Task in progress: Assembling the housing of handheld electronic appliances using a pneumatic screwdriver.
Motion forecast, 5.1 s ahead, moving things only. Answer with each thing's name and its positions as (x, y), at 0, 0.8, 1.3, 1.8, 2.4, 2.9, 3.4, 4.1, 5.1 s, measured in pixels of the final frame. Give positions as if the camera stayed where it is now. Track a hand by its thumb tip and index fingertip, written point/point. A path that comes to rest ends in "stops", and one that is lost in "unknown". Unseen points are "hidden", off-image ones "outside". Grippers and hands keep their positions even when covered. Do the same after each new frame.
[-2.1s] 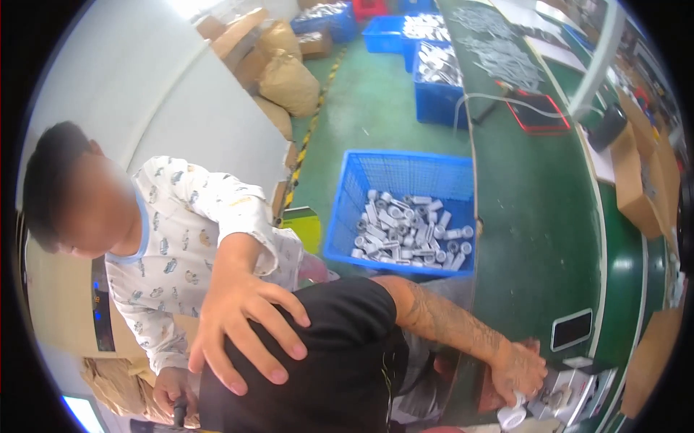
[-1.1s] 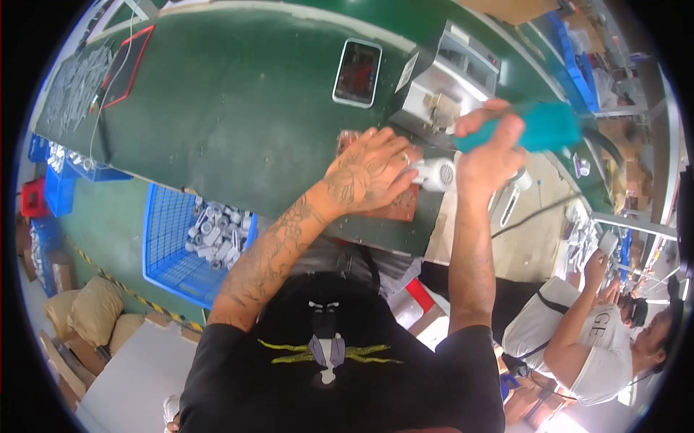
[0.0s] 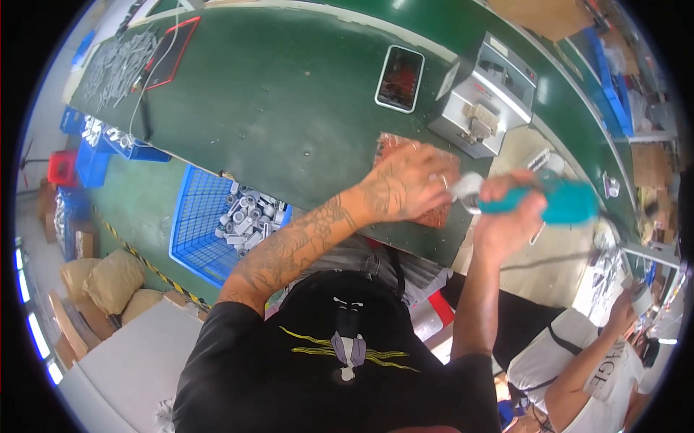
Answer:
teal electric screwdriver: (544, 201) (536, 303) (537, 280) (563, 249) (551, 122) (551, 131) (552, 119) (548, 164) (551, 129)
white handheld fan: (462, 188) (221, 68) stops
white handheld fan: hidden (540, 191) (516, 214) (466, 200) (462, 185) stops
left hand: (445, 199)/(454, 178) (535, 221)/(520, 191) (497, 216)/(503, 191) (450, 202)/(450, 184) (450, 195)/(460, 168) (450, 196)/(453, 168) (448, 193)/(456, 167) stops
right hand: (547, 207)/(518, 179) (526, 310)/(517, 267) (542, 283)/(529, 247) (583, 260)/(544, 209) (534, 104)/(517, 104) (541, 114)/(521, 103) (539, 99)/(521, 95) (541, 151)/(516, 135) (541, 112)/(520, 105)

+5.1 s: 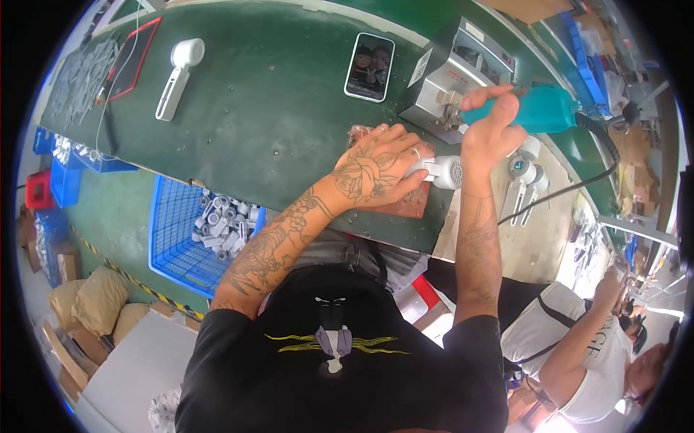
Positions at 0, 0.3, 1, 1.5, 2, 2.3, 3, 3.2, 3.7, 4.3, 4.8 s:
teal electric screwdriver: (524, 110) (529, 139) (512, 176) (529, 269) (522, 263) (518, 275) (559, 203) (542, 121) (526, 128) (514, 140) (525, 123)
white handheld fan: (436, 170) (437, 167) (432, 169) (352, 129) (186, 65) stops
white handheld fan: (528, 147) (528, 147) (528, 147) (528, 147) (528, 147) (517, 135) (442, 166) (436, 171) stops
left hand: (422, 175)/(424, 155) (420, 170)/(423, 152) (422, 174)/(427, 152) (339, 149)/(339, 130) (522, 172)/(520, 143) (512, 141)/(506, 124) (421, 164)/(428, 146) (422, 177)/(430, 153) (423, 173)/(429, 148) stops
right hand: (513, 95)/(490, 87) (525, 123)/(492, 113) (505, 174)/(479, 156) (535, 297)/(514, 237) (517, 274)/(498, 231) (511, 285)/(495, 245) (578, 211)/(542, 154) (537, 102)/(510, 85) (513, 108)/(488, 106) (497, 124)/(476, 122) (514, 101)/(489, 100)

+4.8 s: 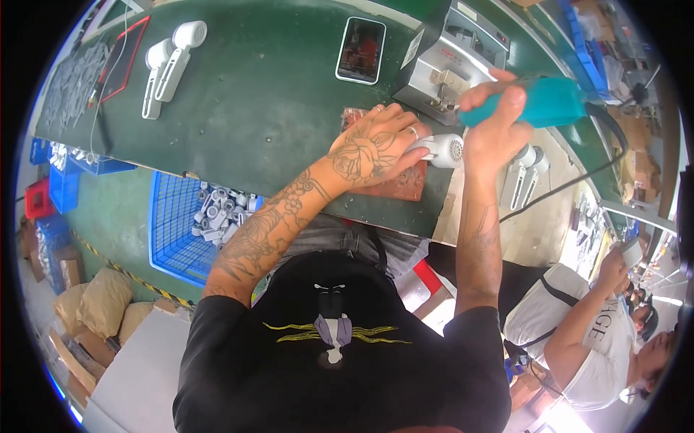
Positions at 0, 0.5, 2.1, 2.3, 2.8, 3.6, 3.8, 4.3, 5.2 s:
teal electric screwdriver: (526, 104) (517, 88) (532, 270) (532, 274) (529, 266) (522, 85) (521, 92) (511, 115) (523, 81)
white handheld fan: (435, 149) (433, 149) (195, 54) stops
white handheld fan: (520, 173) (520, 173) (520, 173) (523, 170) (501, 168) (433, 149) stops
left hand: (421, 153)/(426, 132) (415, 151)/(425, 132) (403, 119)/(393, 96) (528, 184)/(512, 160) (479, 174)/(478, 154) (423, 158)/(426, 134) (423, 157)/(424, 131) (424, 160)/(423, 134) (420, 150)/(426, 132)
right hand: (513, 81)/(487, 80) (501, 70)/(478, 74) (529, 283)/(509, 237) (523, 284)/(505, 239) (523, 278)/(502, 235) (506, 65)/(484, 64) (506, 72)/(481, 72) (498, 99)/(471, 96) (508, 63)/(481, 67)

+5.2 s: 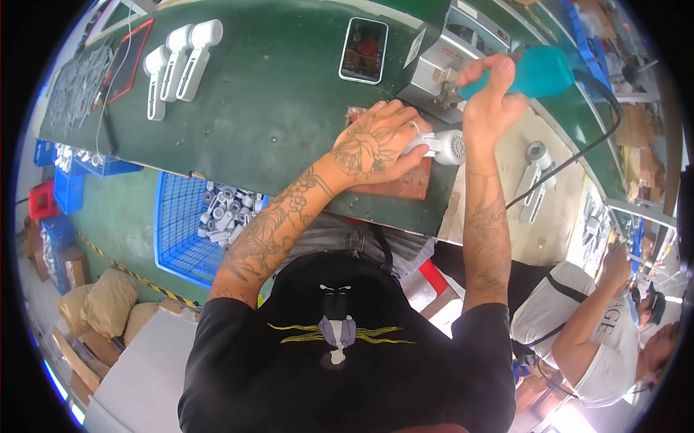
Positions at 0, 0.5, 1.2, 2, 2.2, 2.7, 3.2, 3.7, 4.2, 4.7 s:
teal electric screwdriver: (520, 75) (524, 137) (514, 153) (518, 228) (514, 224) (514, 231) (533, 244) (538, 265) (556, 222) (546, 150)
white handheld fan: (437, 146) (436, 144) (434, 152) (235, 57) (237, 54) (237, 53) (231, 62) stops
white handheld fan: (531, 169) (531, 169) (531, 169) (531, 169) (531, 169) (531, 169) (531, 169) (530, 158) (464, 166) (445, 164)
left hand: (421, 148)/(427, 129) (422, 149)/(423, 131) (419, 160)/(425, 137) (236, 73)/(220, 64) (238, 70)/(222, 61) (237, 69)/(223, 60) (432, 76)/(419, 41) (528, 176)/(518, 156) (450, 167)/(453, 152) (428, 173)/(423, 153)
right hand: (504, 58)/(478, 63) (513, 122)/(486, 109) (509, 142)/(479, 130) (512, 237)/(490, 194) (506, 234)/(485, 192) (506, 241)/(487, 200) (526, 251)/(504, 212) (532, 270)/(516, 231) (569, 233)/(529, 177) (557, 151)/(510, 110)

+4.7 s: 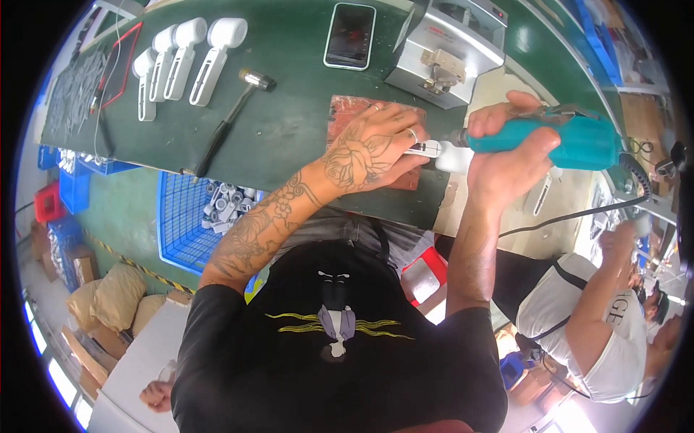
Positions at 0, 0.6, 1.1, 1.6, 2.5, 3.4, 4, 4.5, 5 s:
teal electric screwdriver: (548, 140) (526, 136) (525, 141) (525, 51) (537, 113) (510, 94) (515, 52) (525, 125) (523, 129)
white handheld fan: (439, 153) (431, 157) (431, 155) (429, 144) (432, 138) stops
left hand: (421, 162)/(415, 141) (417, 157)/(411, 140) (420, 161)/(415, 142) (416, 150)/(420, 121) (416, 153)/(421, 121) (417, 150)/(415, 119) (411, 140)/(417, 119) stops
right hand: (560, 141)/(507, 93) (525, 131)/(484, 95) (526, 135)/(481, 93) (506, 29)/(479, 24) (535, 92)/(496, 76) (494, 77)/(467, 82) (498, 32)/(472, 39) (514, 110)/(484, 93) (514, 110)/(484, 96)

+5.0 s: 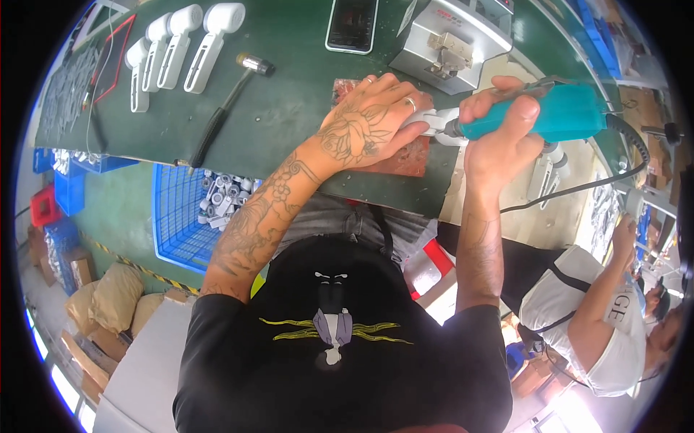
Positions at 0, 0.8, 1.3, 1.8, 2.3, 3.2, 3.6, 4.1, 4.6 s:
teal electric screwdriver: (537, 115) (514, 103) (546, 201) (542, 141) (551, 121) (537, 124) (541, 126) (544, 123) (541, 142)
white handheld fan: (138, 74) (138, 74) (138, 74) (138, 74) (138, 69) (135, 71) (115, 96) hidden hidden
white handheld fan: (156, 50) (156, 50) (156, 50) (156, 50) (154, 46) (151, 53) (119, 83) hidden hidden
white handheld fan: (178, 43) (178, 43) (178, 43) (178, 43) (175, 34) (171, 41) (126, 80) hidden hidden
white handheld fan: (211, 44) (211, 44) (211, 44) (211, 44) (178, 35) (189, 29) (133, 72) hidden hidden
white handheld fan: (436, 123) (424, 122) (225, 38) (207, 45) (213, 42) (205, 53) (143, 100) (186, 232) (230, 204)
left hand: (421, 129)/(426, 104) (416, 130)/(416, 109) (218, 62)/(210, 48) (209, 60)/(174, 49) (207, 66)/(170, 45) (201, 77)/(170, 62) (156, 109)/(138, 108) (190, 231)/(194, 229) (231, 215)/(236, 223)
right hand: (529, 94)/(495, 81) (501, 92)/(469, 95) (564, 213)/(529, 160) (551, 134)/(520, 108) (556, 110)/(534, 91) (539, 123)/(520, 96) (540, 122)/(524, 98) (549, 117)/(528, 97) (547, 130)/(523, 112)

